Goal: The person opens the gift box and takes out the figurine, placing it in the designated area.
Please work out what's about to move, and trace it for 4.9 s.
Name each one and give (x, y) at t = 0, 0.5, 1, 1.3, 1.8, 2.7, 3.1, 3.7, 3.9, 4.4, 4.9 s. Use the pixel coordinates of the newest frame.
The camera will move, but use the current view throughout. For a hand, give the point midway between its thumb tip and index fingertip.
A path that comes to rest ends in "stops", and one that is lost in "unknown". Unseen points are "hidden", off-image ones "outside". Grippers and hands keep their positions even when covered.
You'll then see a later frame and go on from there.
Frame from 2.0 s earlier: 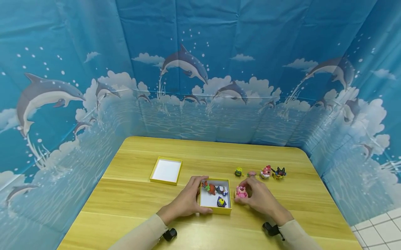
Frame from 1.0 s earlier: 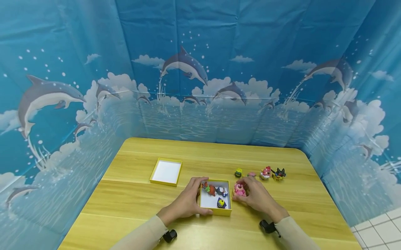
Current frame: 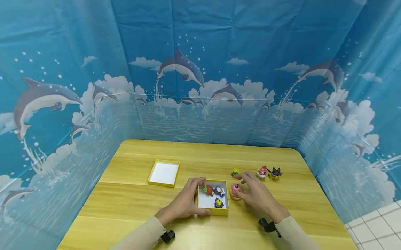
navy and yellow figurine: (219, 203) (219, 203) (219, 203) (219, 203) (219, 203) (218, 202) (218, 202) (218, 201) (218, 199) (219, 196) (220, 193)
right hand: (240, 184) (234, 188) (228, 197) (226, 199) (223, 201) (222, 203) (222, 201) (222, 201) (223, 199) (224, 196) (227, 194)

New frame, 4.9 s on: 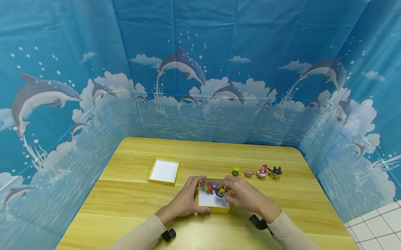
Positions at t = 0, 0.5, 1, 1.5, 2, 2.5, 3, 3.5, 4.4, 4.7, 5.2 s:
navy and yellow figurine: (221, 192) (225, 189) (232, 186) (240, 184) (246, 185) (250, 187) (251, 190) stops
right hand: (227, 192) (232, 189) (238, 186) (247, 185) (253, 184) (255, 186) (257, 189) (256, 190) (257, 191) (256, 189) (251, 185)

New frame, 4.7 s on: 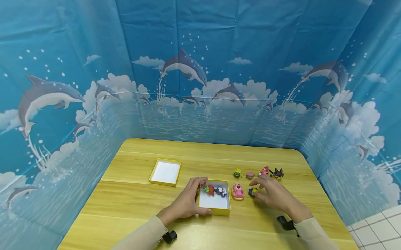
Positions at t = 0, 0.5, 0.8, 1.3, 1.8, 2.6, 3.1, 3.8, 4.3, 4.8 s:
right hand: (257, 191) (253, 186) (246, 186) (231, 188) (219, 190) (215, 190) (215, 192) (212, 196) stops

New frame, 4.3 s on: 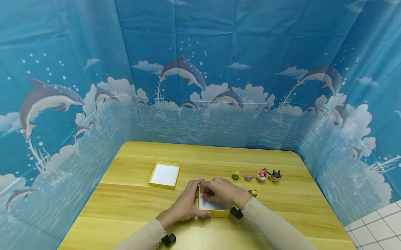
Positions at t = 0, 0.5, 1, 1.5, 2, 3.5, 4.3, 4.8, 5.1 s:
brown and green figurine: (207, 194) (207, 193) (207, 191) (211, 188) (218, 184) (261, 179) (268, 189) stops
right hand: (211, 198) (211, 197) (212, 193) (213, 190) (219, 185) (263, 179) (269, 190) stops

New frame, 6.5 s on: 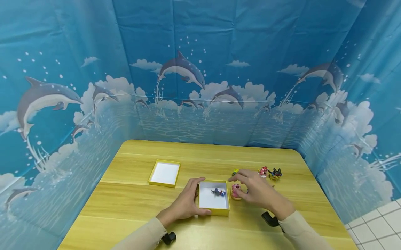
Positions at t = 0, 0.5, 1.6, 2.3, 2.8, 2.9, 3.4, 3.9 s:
gray and white cat figurine: (218, 192) (218, 192) (211, 199) (217, 191) (231, 187) (236, 187) (267, 181) (283, 185)
right hand: (238, 186) (224, 192) (216, 200) (221, 191) (236, 187) (240, 186) (268, 177) (285, 185)

